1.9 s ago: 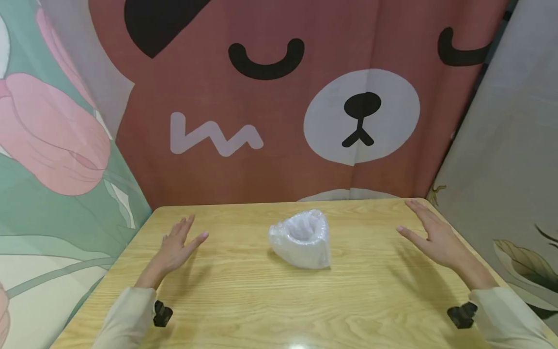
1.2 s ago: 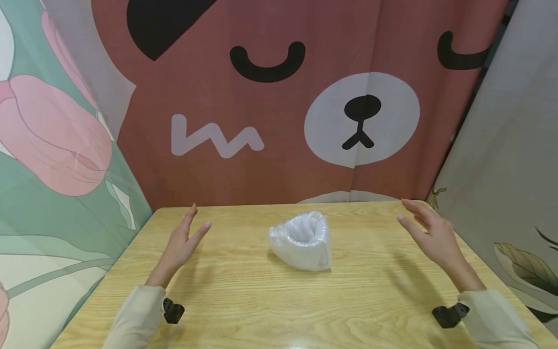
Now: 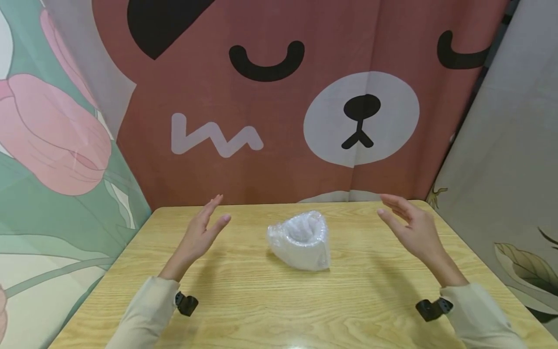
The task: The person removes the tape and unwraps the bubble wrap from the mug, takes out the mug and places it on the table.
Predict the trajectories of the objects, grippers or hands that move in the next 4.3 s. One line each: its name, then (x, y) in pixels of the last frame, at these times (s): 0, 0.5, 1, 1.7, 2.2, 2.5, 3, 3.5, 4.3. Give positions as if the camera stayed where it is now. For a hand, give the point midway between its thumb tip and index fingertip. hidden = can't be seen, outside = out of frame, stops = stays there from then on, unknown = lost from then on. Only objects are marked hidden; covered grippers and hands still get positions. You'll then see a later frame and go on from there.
left hand: (227, 205) (237, 205) (244, 206) (259, 208) (266, 212) unknown
right hand: (384, 204) (374, 203) (364, 202) (350, 205) (342, 208) (341, 209) (339, 211) (336, 215) (332, 219)

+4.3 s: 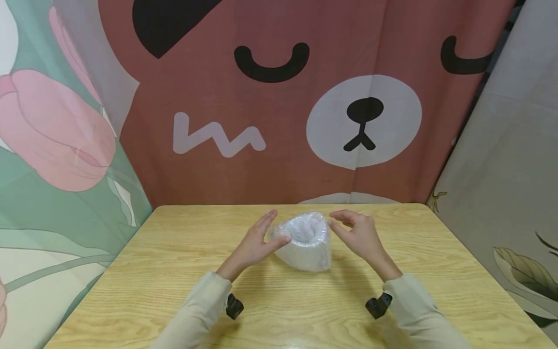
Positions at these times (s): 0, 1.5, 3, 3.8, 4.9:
left hand: (285, 225) (294, 228) stops
right hand: (333, 220) (323, 220) stops

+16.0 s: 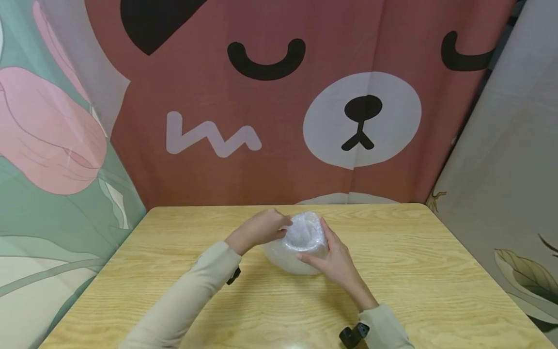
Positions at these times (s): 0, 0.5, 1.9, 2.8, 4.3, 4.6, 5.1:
left hand: (288, 232) (288, 233) (291, 231) (293, 227) (288, 226) (289, 230) (295, 241)

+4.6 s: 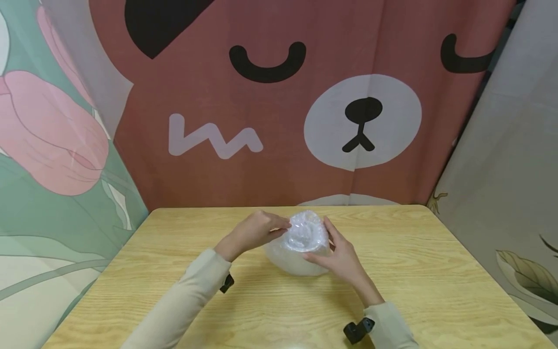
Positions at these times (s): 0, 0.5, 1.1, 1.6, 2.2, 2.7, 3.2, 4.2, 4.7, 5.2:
left hand: (290, 230) (296, 242) (299, 246) (300, 246) (297, 241) (295, 235) (292, 230) (292, 224) (290, 213) (287, 202)

